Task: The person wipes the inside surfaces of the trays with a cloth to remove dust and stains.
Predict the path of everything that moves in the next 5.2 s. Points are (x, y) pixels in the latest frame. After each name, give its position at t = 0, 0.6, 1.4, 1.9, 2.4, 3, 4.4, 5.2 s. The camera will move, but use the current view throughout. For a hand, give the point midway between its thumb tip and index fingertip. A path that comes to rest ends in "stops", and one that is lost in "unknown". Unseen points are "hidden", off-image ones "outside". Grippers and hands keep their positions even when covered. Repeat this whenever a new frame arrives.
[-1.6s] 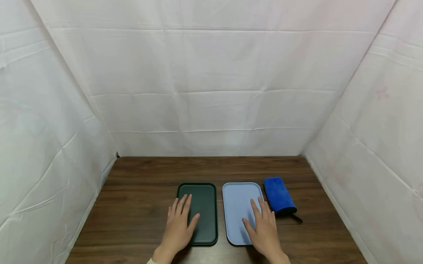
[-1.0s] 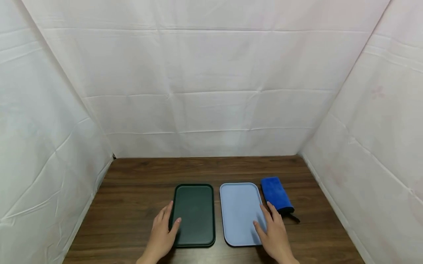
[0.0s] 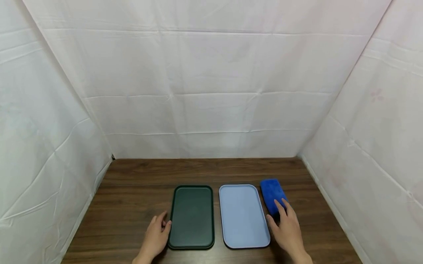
blue folded cloth: (275, 197) (275, 197) (275, 197) (275, 197) (275, 196) (274, 196) (273, 196) (264, 196)
right hand: (271, 205) (274, 202) (273, 197) (272, 195) (271, 194) (273, 194) (273, 194) (265, 194)

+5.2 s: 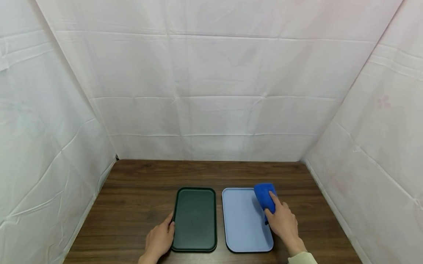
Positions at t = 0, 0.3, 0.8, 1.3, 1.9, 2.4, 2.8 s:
blue folded cloth: (267, 199) (262, 200) (252, 199) (241, 198) (227, 197) (218, 196) (214, 198)
right hand: (268, 198) (263, 198) (254, 197) (242, 197) (228, 196) (220, 194) (215, 195)

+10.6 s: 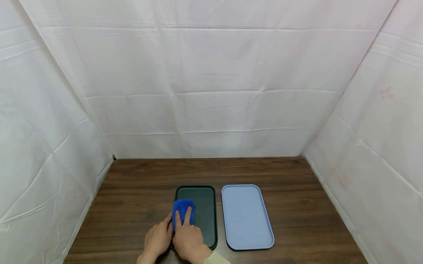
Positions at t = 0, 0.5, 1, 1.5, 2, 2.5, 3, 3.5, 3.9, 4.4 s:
blue folded cloth: (184, 216) (186, 216) (191, 216) (197, 217) (201, 217) (204, 217) (205, 217) (206, 215) (205, 212) (206, 207)
right hand: (178, 219) (182, 220) (186, 220) (192, 220) (197, 220) (200, 221) (201, 222) (202, 218) (201, 214) (202, 209)

